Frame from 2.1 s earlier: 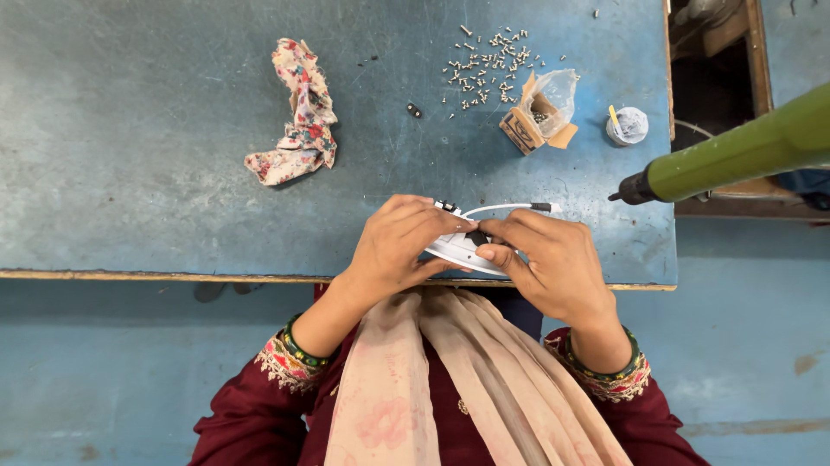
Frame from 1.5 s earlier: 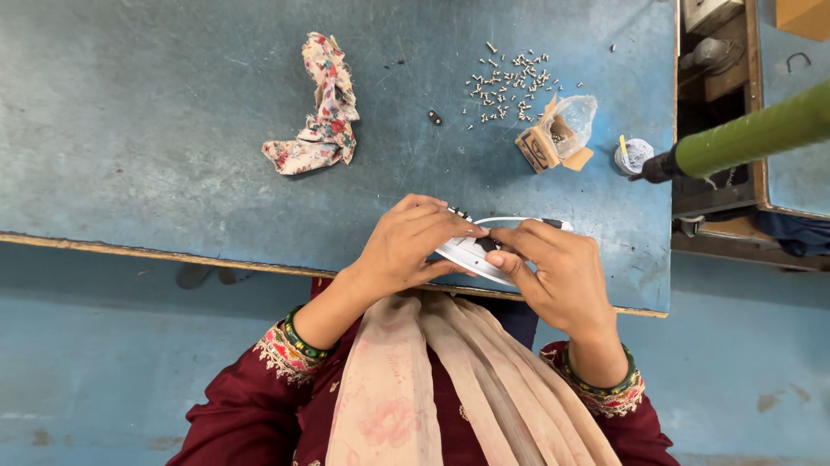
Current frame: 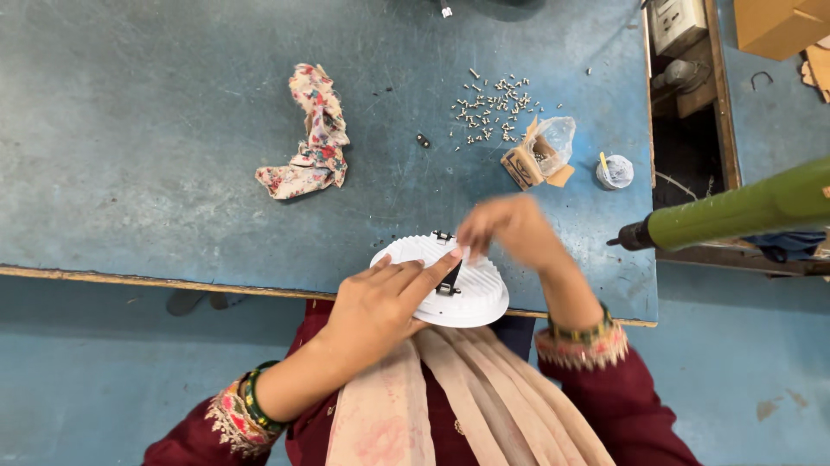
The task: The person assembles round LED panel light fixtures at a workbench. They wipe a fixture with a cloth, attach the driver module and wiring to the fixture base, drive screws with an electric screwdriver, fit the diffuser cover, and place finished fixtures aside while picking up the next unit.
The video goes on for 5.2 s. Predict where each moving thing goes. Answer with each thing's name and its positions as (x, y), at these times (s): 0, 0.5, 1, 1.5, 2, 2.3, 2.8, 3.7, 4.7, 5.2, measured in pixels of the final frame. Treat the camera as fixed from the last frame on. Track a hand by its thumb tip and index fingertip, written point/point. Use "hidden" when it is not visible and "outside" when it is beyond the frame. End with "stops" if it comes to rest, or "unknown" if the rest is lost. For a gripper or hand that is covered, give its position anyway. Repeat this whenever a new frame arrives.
round white LED panel fixture: (441, 280) (442, 278) (445, 272) (451, 272) (455, 267) (447, 273) (440, 279) (449, 273) (458, 262) (460, 261)
green electric screwdriver: (739, 211) (739, 211) (739, 211) (739, 211) (739, 211) (739, 211) (739, 211) (739, 211) (689, 311) (680, 309)
floral cloth: (318, 142) (318, 142) (318, 142) (318, 142) (318, 142) (318, 142) (313, 129) (396, 138) stops
small silver screw: hidden (459, 151) (503, 178) (477, 293) (477, 289) (457, 300) (441, 311) (462, 302) (496, 276) hidden
left hand: (438, 306)/(454, 248) (438, 300)/(449, 238) (445, 296)/(461, 230) (454, 295)/(473, 224) (464, 286)/(483, 220) (447, 299)/(467, 232) (432, 310)/(446, 251) (456, 299)/(469, 232) (477, 280)/(493, 208) (480, 278)/(496, 204)
right hand: (476, 221)/(466, 225) (452, 144)/(451, 140) (514, 178)/(509, 173) (484, 298)/(481, 290) (484, 295)/(486, 282) (499, 240)/(506, 224) (334, 167)/(315, 156) unknown

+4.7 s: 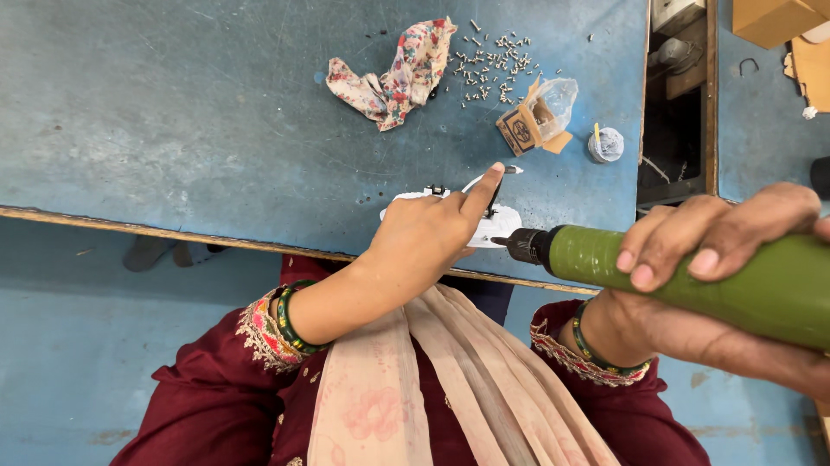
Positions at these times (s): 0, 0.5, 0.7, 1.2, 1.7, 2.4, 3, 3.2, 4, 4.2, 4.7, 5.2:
round white LED panel fixture: (450, 221) (452, 220) (454, 222) (455, 221) (459, 211) (432, 197) (426, 185) (428, 184) (417, 182) (421, 187) (426, 218) (408, 229)
green electric screwdriver: (694, 272) (687, 268) (684, 271) (668, 274) (777, 268) outside stops
left hand: (466, 242)/(491, 166) (469, 240)/(495, 163) (468, 231)/(496, 163) (465, 221)/(498, 164) (462, 229)/(470, 153) (394, 227)/(388, 194) (385, 187)/(392, 143) (389, 183)/(397, 147) (403, 185)/(417, 139) (421, 196)/(439, 155) (423, 234)/(433, 188) (403, 253)/(424, 181)
right hand: outside/(806, 218) outside/(793, 219) outside/(790, 223) outside/(769, 239) outside (496, 199)/(488, 172) (455, 185)/(464, 146) (455, 187)/(465, 145) (450, 194)/(457, 160) (448, 206)/(457, 166) (433, 224)/(455, 208) (434, 198)/(431, 200)

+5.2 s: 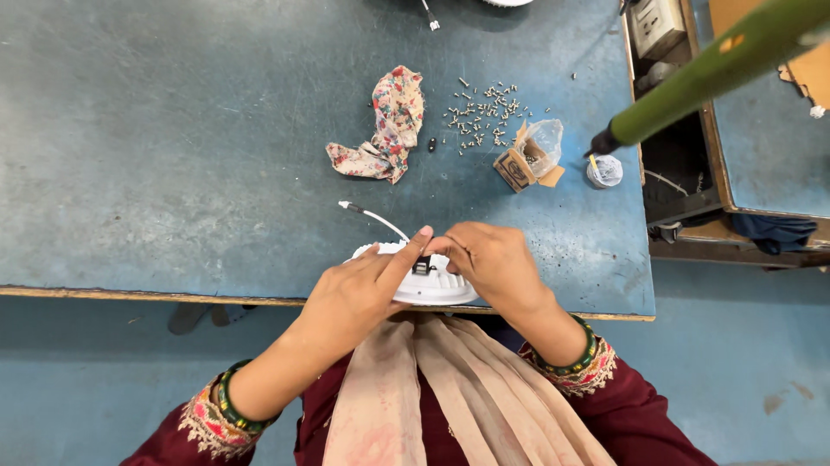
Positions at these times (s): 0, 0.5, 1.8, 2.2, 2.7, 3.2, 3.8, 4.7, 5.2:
small silver screw: hidden hidden hidden (578, 201) (525, 233) (508, 241) (457, 295) (456, 282) (435, 290)
left hand: (415, 297)/(425, 229) (410, 312)/(416, 238) (412, 305)/(422, 233) (416, 302)/(425, 228) (419, 306)/(423, 226) (415, 296)/(431, 224) (437, 296)/(447, 228) (432, 284)/(444, 215) (424, 298)/(430, 215)
right hand: (440, 243)/(437, 244) (469, 228)/(458, 222) (528, 155)/(527, 153) (574, 196)/(581, 195) (532, 239)/(531, 226) (513, 244)/(513, 237) (464, 298)/(462, 291) (459, 287)/(461, 278) (561, 313)/(577, 318)

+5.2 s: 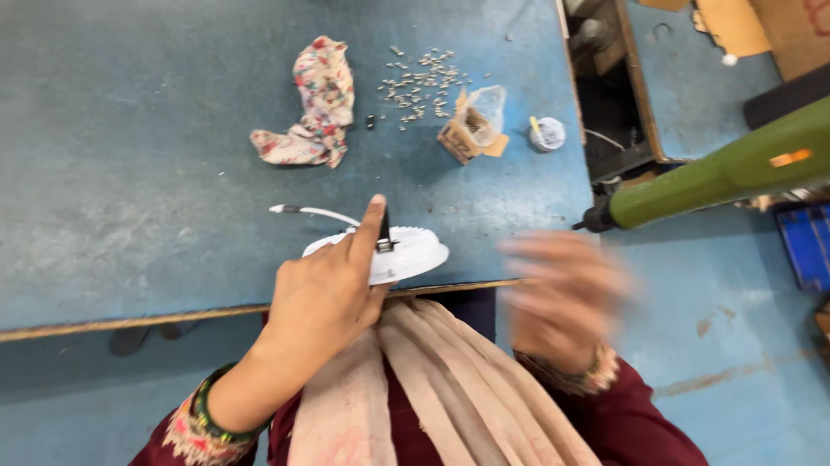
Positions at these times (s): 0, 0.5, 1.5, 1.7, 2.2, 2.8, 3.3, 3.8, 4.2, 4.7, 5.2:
round white LED panel fixture: (377, 256) (381, 250) (380, 255) (380, 254) (381, 250) (384, 246) (384, 240) (339, 231) (265, 138) (193, 78) (340, 214)
green electric screwdriver: (726, 172) (616, 159) (582, 226) (583, 229) (573, 262) (551, 272) (545, 305) (696, 185) (743, 2) stops
small silver screw: (390, 273) (400, 265) (415, 273) (414, 270) hidden hidden hidden hidden hidden hidden hidden
left hand: (381, 283)/(375, 196) (390, 271)/(379, 193) (387, 275)/(398, 197) (389, 275)/(397, 196) (392, 265)/(396, 188) (398, 259)/(398, 182) (401, 252)/(409, 178) (333, 250)/(303, 217) (216, 169)/(233, 155) (196, 136)/(202, 118) (298, 224)/(314, 210)
right hand: (516, 280)/(532, 283) (704, 169)/(655, 97) (770, 257)/(656, 161) (774, 268)/(668, 160) (781, 328)/(671, 197) (755, 326)/(655, 214) (743, 317)/(614, 223) (655, 186)/(655, 126) (555, 223)/(584, 199) (468, 239)/(474, 219) (472, 242)/(478, 225)

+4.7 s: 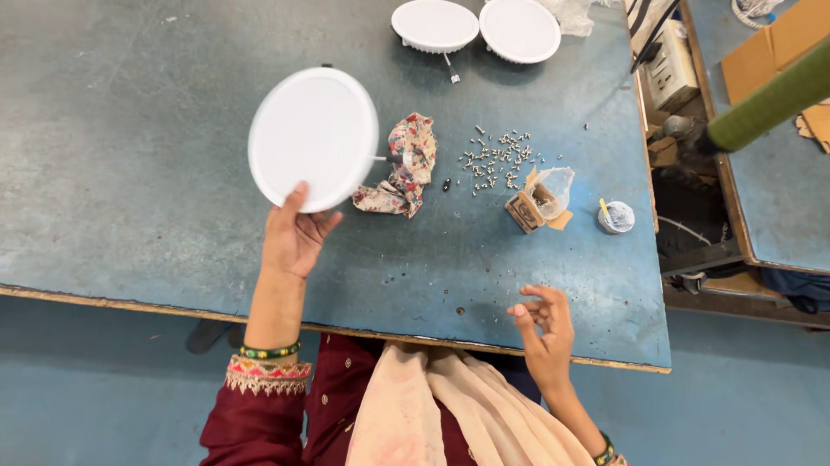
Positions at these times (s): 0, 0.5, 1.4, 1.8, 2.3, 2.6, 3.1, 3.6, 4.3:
round white LED panel fixture: (314, 140) (402, 263) (411, 272) stops
green electric screwdriver: (765, 109) (765, 109) (765, 109) (765, 109) (765, 109) (649, 181) (506, 192) (434, 186) (367, 171)
small black cable clamp: (446, 184) (446, 184) (449, 183) (460, 185) (411, 254) (408, 254) (412, 256) stops
left hand: (305, 182)/(312, 169) (365, 265)/(381, 256) (457, 177)/(444, 168) (457, 196)/(455, 187) (407, 261)/(407, 254) (400, 256)/(405, 251) (402, 255)/(404, 252) (408, 259)/(409, 253) (409, 261)/(406, 255)
right hand: (519, 309)/(529, 290) (523, 313)/(531, 297) (640, 317)/(641, 308) (604, 310)/(604, 303) (699, 220)/(765, 203) (703, 147)/(710, 109) (569, 212)/(513, 166) (513, 210)/(458, 184) (494, 196)/(435, 176)

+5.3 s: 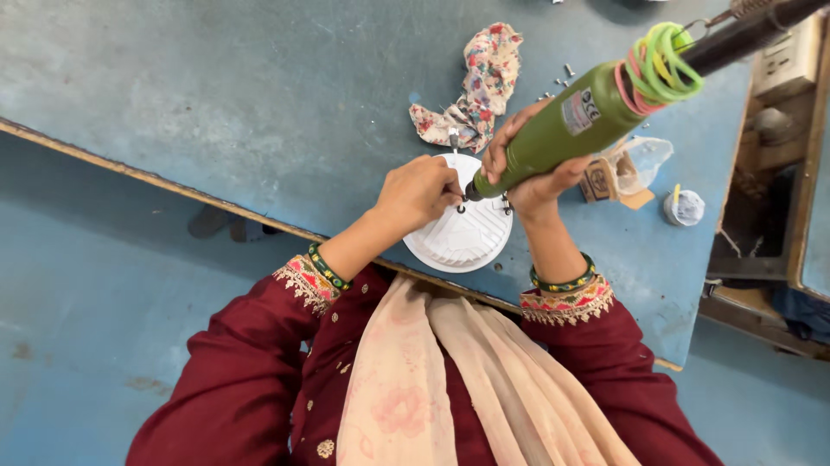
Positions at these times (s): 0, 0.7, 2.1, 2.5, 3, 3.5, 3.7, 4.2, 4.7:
green electric screwdriver: (564, 129) (597, 160) (538, 128) (549, 137) (576, 156) (576, 152) (564, 145) (557, 146) (547, 139)
left hand: (456, 202)/(452, 197) (463, 236)/(465, 191) (469, 232)/(456, 196) (472, 222)/(455, 199) (469, 221)/(459, 193) (463, 206)/(457, 200) (463, 206)/(457, 200) (459, 210)/(454, 198) (460, 212)/(457, 186)
right hand: (593, 175)/(525, 129) (646, 192)/(572, 137) (633, 181)/(550, 140) (645, 182)/(558, 140) (646, 202)/(577, 145) (641, 202)/(570, 148) (637, 199)/(562, 145) (644, 196)/(567, 144) (634, 194)/(557, 144)

